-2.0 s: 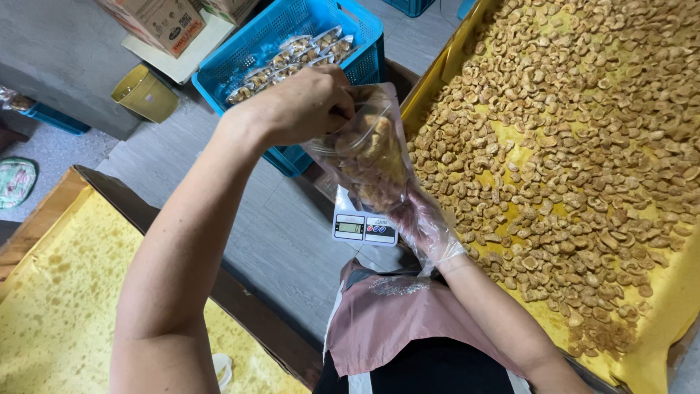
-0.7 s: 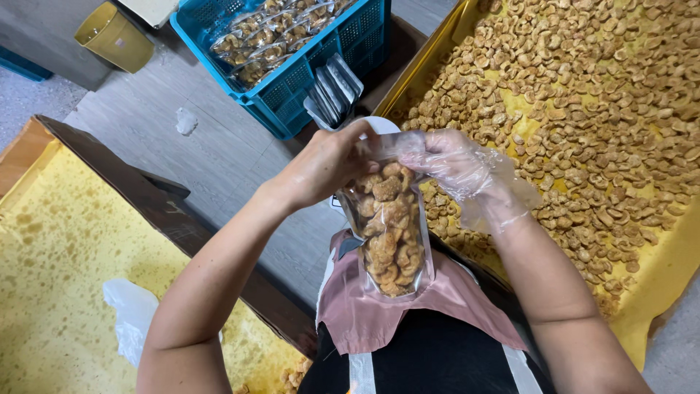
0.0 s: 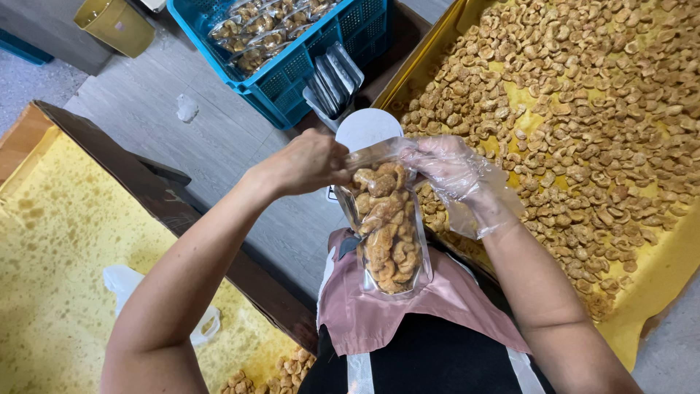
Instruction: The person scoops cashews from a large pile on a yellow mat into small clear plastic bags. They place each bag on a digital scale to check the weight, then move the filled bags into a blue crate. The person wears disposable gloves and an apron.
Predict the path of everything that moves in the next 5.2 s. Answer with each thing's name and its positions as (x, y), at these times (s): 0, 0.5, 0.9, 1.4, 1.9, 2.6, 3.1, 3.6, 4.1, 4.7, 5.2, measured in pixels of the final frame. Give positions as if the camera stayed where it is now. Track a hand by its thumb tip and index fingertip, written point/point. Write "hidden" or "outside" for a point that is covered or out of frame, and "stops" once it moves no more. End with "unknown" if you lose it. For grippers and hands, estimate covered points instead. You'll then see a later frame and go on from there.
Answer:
clear plastic snack pouch: (384, 218) (382, 225) (357, 185) outside outside outside outside outside outside hidden hidden
clear plastic snack pouch: hidden hidden hidden hidden hidden hidden (332, 161) (276, 136) (220, 260) outside outside
left hand: (348, 174)/(341, 174) (305, 165)/(303, 158) (328, 165)/(345, 155) outside outside (345, 162)/(339, 164) (335, 158)/(328, 162) (270, 143)/(270, 144) (267, 252)/(266, 256) outside outside
right hand: (402, 155)/(393, 147) (401, 167)/(398, 167) (393, 134)/(380, 131) (406, 102)/(396, 100) (430, 146)/(420, 151) (367, 145)/(362, 142) (346, 169)/(342, 162) (326, 162)/(318, 153) (237, 249)/(264, 257) outside outside

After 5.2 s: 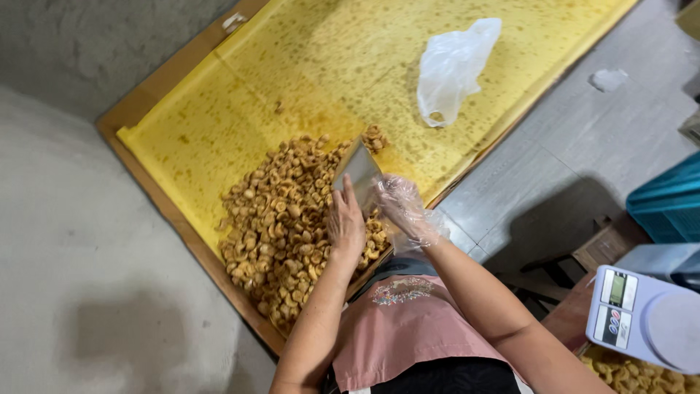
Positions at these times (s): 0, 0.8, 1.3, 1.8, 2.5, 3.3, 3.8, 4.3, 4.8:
clear plastic snack pouch: (359, 175) (337, 204) (336, 206) (347, 201) (277, 167) (203, 235) (205, 244) (260, 189) (275, 191)
handful of cashews: hidden hidden hidden hidden hidden hidden (253, 208) (251, 166) (253, 161)
left hand: (350, 212)/(344, 174) (291, 221)/(280, 210) (296, 213)/(290, 209) (290, 215)/(300, 216) (282, 200)/(284, 185) (200, 258)/(186, 242) (204, 259)/(187, 241) (273, 193)/(234, 179) (291, 204)/(257, 185)
right hand: (372, 188)/(377, 187) (399, 203)/(379, 198) (370, 207)/(367, 202) (395, 186)/(394, 187) (283, 187)/(275, 172) (232, 177)/(233, 169) (253, 218)/(248, 215) (251, 154)/(240, 150) (250, 134)/(251, 146)

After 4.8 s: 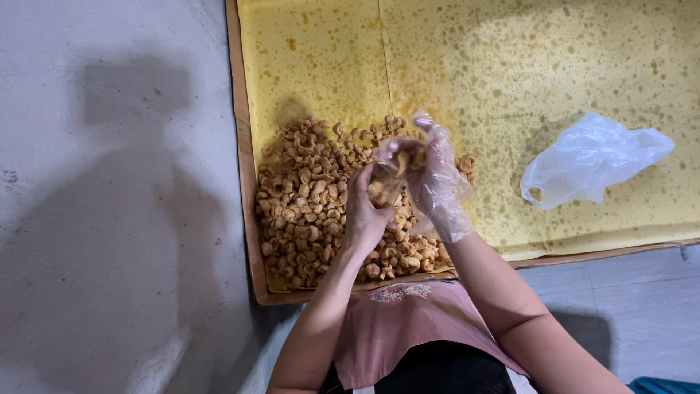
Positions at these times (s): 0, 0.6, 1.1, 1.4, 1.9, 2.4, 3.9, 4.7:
clear plastic snack pouch: (385, 185) (351, 213) (327, 220) (326, 219) (397, 196) (419, 191) (368, 202) (415, 198)
left hand: (392, 209)/(371, 166) (346, 234)/(343, 193) (314, 235)/(312, 203) (319, 236)/(316, 199) (394, 215)/(386, 174) (421, 204)/(413, 167) (358, 220)/(360, 181) (408, 210)/(412, 183)
right hand: (433, 134)/(416, 140) (427, 148)/(437, 143) (381, 227)/(383, 205) (396, 211)/(387, 197) (453, 171)/(452, 154) (464, 163)/(463, 153) (413, 175)/(414, 160) (455, 179)/(441, 166)

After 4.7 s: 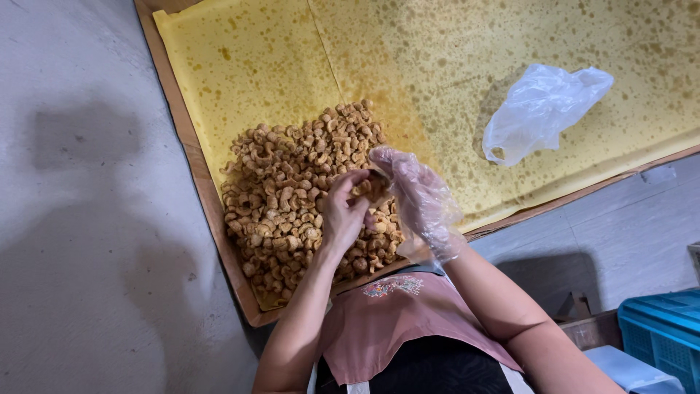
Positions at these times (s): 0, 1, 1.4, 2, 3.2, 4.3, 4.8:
clear plastic snack pouch: (372, 189) (329, 212) (334, 205) (371, 205) (353, 205) (321, 207) (348, 183)
left hand: (367, 203)/(366, 175) (317, 227)/(318, 192) (324, 221)/(323, 187) (370, 217)/(366, 179) (344, 218)/(345, 183) (308, 223)/(308, 187) (339, 197)/(341, 162)
right hand: (400, 166)/(384, 156) (403, 181)/(412, 167) (383, 191)/(387, 183) (420, 216)/(407, 186) (432, 189)/(425, 179) (375, 167)/(373, 162) (377, 168)/(371, 150)

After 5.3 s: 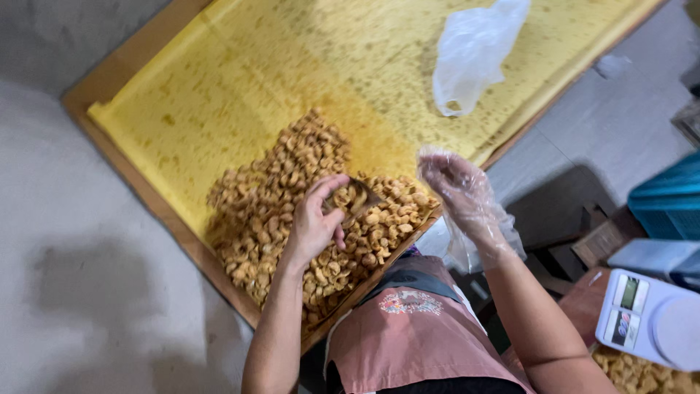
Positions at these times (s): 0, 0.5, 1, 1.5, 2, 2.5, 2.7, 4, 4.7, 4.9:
clear plastic snack pouch: (354, 198) (568, 246) outside outside outside outside outside outside outside outside
left hand: (337, 212)/(345, 175) (553, 248)/(590, 234) outside outside outside outside outside outside outside outside
right hand: (427, 174)/(425, 161) (667, 293)/(676, 282) outside outside outside outside outside outside outside outside

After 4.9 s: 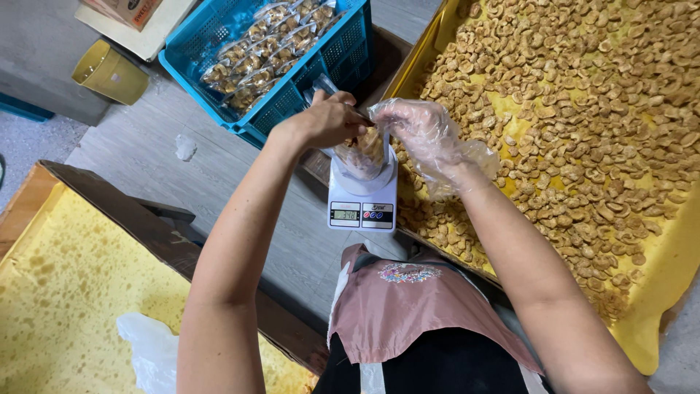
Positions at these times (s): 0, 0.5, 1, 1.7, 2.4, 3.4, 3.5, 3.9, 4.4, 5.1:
clear plastic snack pouch: (362, 147) (363, 149) (384, 200) (379, 231) (379, 241) (377, 239) (377, 239) (381, 245) (379, 255) (374, 252)
left hand: (364, 131)/(364, 129) (361, 146)/(354, 127) (370, 156)/(368, 153) (366, 172)/(355, 177) (366, 194)/(357, 192) (348, 195)/(345, 188) (346, 198)/(340, 189) (361, 194)/(357, 204) (341, 212)/(330, 208) (332, 210)/(333, 210)
right hand: (385, 128)/(376, 116) (384, 125)/(376, 114) (417, 159)/(382, 130) (376, 179)/(371, 171) (372, 194)/(369, 185) (395, 181)/(393, 176) (393, 181)/(390, 176) (385, 195)/(375, 187) (372, 199)/(374, 202) (374, 195)/(369, 193)

